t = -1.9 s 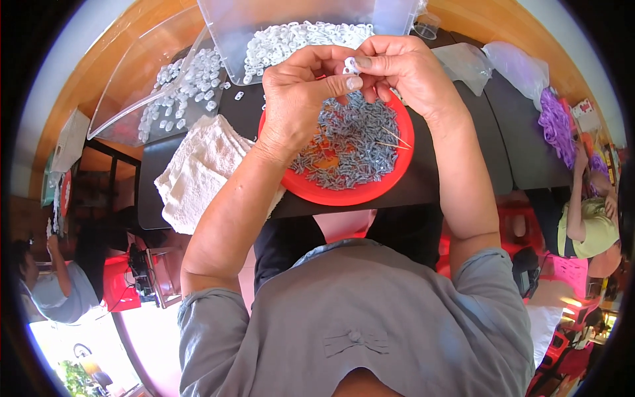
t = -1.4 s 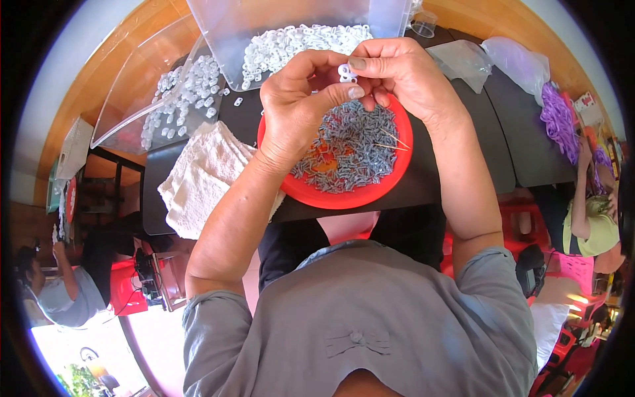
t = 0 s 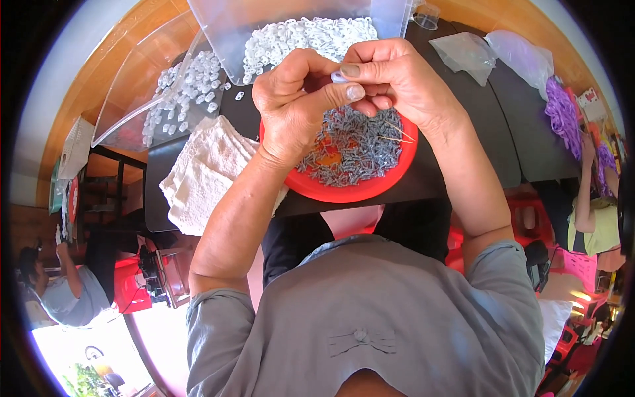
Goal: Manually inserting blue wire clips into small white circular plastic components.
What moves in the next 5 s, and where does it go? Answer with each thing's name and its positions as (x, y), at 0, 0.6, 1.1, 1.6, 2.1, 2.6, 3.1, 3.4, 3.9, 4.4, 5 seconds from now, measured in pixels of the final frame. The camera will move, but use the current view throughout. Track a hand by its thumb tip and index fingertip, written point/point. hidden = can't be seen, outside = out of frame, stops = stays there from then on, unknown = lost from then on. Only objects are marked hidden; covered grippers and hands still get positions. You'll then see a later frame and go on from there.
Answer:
left hand: (354, 89)/(338, 76) (351, 82)/(338, 61) (357, 88)/(341, 73) (360, 86)/(344, 68) (353, 79)/(341, 66) (168, 37)/(152, 27) (250, 91)/(245, 90) (247, 91)/(247, 88) (270, 65)/(269, 60) (322, 67)/(325, 68) (317, 67)/(317, 71)
right hand: (344, 67)/(346, 83) (352, 54)/(349, 69) (352, 66)/(351, 77) (356, 58)/(357, 72) (355, 56)/(352, 69) (337, 68)/(341, 78) (345, 96)/(347, 85) (341, 109)/(341, 103) (337, 98)/(335, 95) (336, 72)/(339, 72) (362, 108)/(362, 100)

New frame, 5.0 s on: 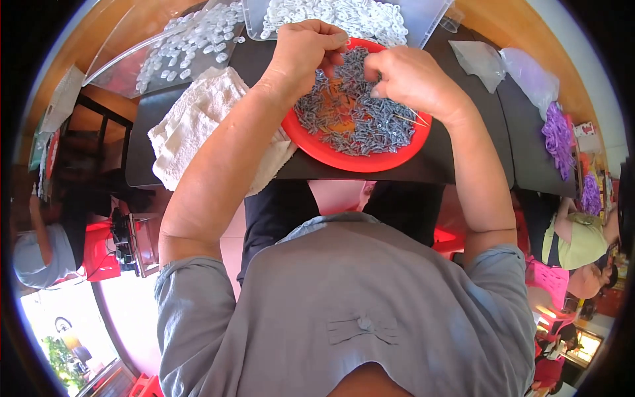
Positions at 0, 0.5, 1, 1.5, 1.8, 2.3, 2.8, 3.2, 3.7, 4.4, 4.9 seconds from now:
small white plastic insert with wire clips: (348, 41) (351, 43) (350, 41) (357, 46) (362, 44) (360, 42) (361, 41) (361, 39) (360, 38) (358, 37) (354, 41)
left hand: (346, 36)/(344, 40) (346, 38)/(347, 43) (346, 37)/(347, 43) (352, 41)/(352, 46) (355, 41)/(357, 46) (358, 41)/(357, 45) (358, 41)/(357, 44) (355, 39)/(355, 41) (356, 37)/(356, 40) (354, 36)/(354, 39) (352, 40)/(350, 40)
right hand: (380, 85)/(382, 77) (374, 87)/(374, 82) (362, 89)/(364, 84) (377, 45)/(372, 48) (378, 46)/(375, 39) (376, 43)/(373, 37) (379, 41)/(375, 36) (379, 38)/(375, 33) (376, 39)/(374, 33) (376, 38)/(372, 32) (370, 41)/(363, 34)

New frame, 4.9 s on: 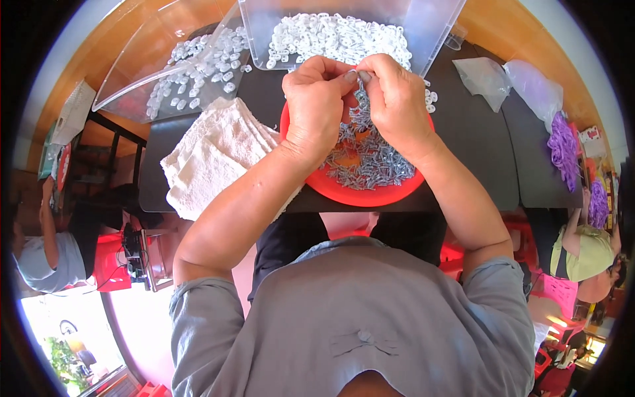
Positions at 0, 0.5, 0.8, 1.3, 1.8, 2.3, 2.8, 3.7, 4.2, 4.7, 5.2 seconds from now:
left hand: (354, 73)/(352, 72) (357, 71)/(354, 74) (357, 71)/(355, 78) (353, 75)/(349, 79) (360, 77)/(357, 83) (352, 69)/(352, 76) (360, 72)/(356, 80) (354, 73)/(352, 81) (354, 73)/(352, 83) (347, 69)/(348, 79) (302, 44)/(319, 46)
right hand: (371, 73)/(364, 66) (379, 70)/(372, 64) (381, 73)/(373, 66) (372, 76)/(365, 70) (369, 74)/(369, 72) (379, 69)/(371, 60) (378, 75)/(371, 66) (368, 80)/(362, 75) (360, 37)/(358, 32) (344, 25)/(348, 22) (307, 84)/(309, 79)

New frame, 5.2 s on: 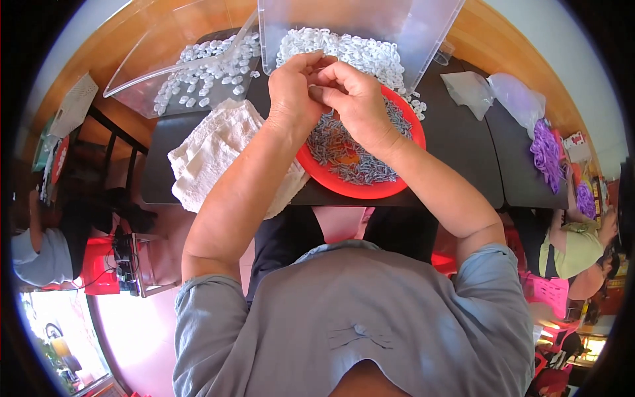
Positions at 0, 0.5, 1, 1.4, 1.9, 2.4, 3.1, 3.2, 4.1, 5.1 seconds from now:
white round plastic component: hidden hidden (370, 64) (367, 68) (365, 70) (368, 70) (369, 83) (370, 84) (318, 40) hidden
left hand: (311, 53)/(325, 56) (320, 59)/(332, 60) (346, 65)/(349, 70) (350, 70)/(352, 75) (352, 72)/(352, 78) (370, 78)/(363, 71) (373, 96)/(372, 73) (374, 97)/(372, 76) (315, 41)/(305, 30) (274, 72)/(271, 67)
right hand: (315, 88)/(316, 84) (330, 100)/(329, 96) (380, 63)/(372, 62) (380, 66)/(370, 66) (377, 67)/(368, 67) (382, 66)/(373, 67) (379, 76)/(375, 88) (378, 78)/(374, 90) (373, 71)/(370, 79) (401, 54)/(406, 53)

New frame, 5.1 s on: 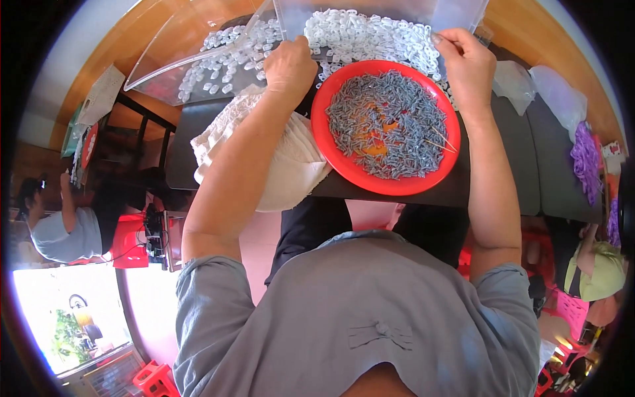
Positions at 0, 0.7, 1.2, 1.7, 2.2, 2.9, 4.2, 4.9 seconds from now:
small white plastic insert with wire clips: hidden hidden hidden hidden (370, 83) (366, 89) hidden (392, 74)
left hand: (303, 56)/(299, 51) (317, 65)/(307, 54) (336, 60)/(335, 53) (356, 67)/(359, 67) (379, 65)/(383, 77) (383, 70)/(383, 77) (352, 29)/(388, 56) (388, 66)/(400, 85)
right hand: (435, 38)/(440, 37) (386, 93)/(390, 83) (385, 96)/(387, 95) (389, 77)/(390, 78) (395, 67)/(390, 64) (402, 65)/(396, 58) (384, 85)/(377, 81) (400, 67)/(398, 61)

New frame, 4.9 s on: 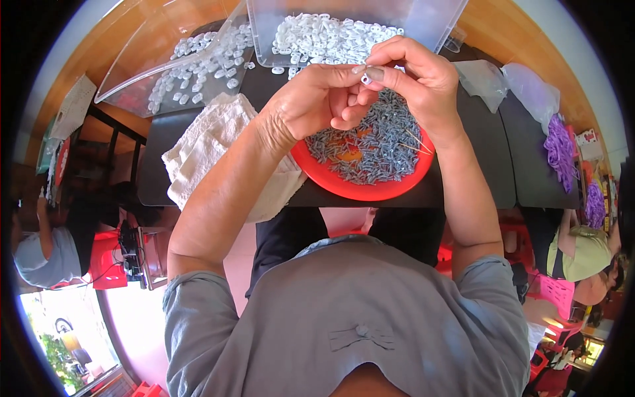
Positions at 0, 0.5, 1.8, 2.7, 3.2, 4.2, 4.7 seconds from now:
small white plastic insert with wire clips: (366, 78) (360, 65) (353, 63) (351, 66) (353, 67) hidden hidden
left hand: (362, 70)/(375, 89) (350, 60)/(357, 67) (351, 64)/(349, 67) (348, 67)/(346, 69) (352, 71)/(348, 76) (350, 73)/(346, 78) (353, 75)/(349, 82)
right hand: (375, 71)/(373, 66) (372, 65)/(370, 62) (369, 64)/(369, 60) (373, 68)/(362, 59) (374, 70)/(365, 62) (370, 69)/(362, 61) (371, 75)/(367, 70)

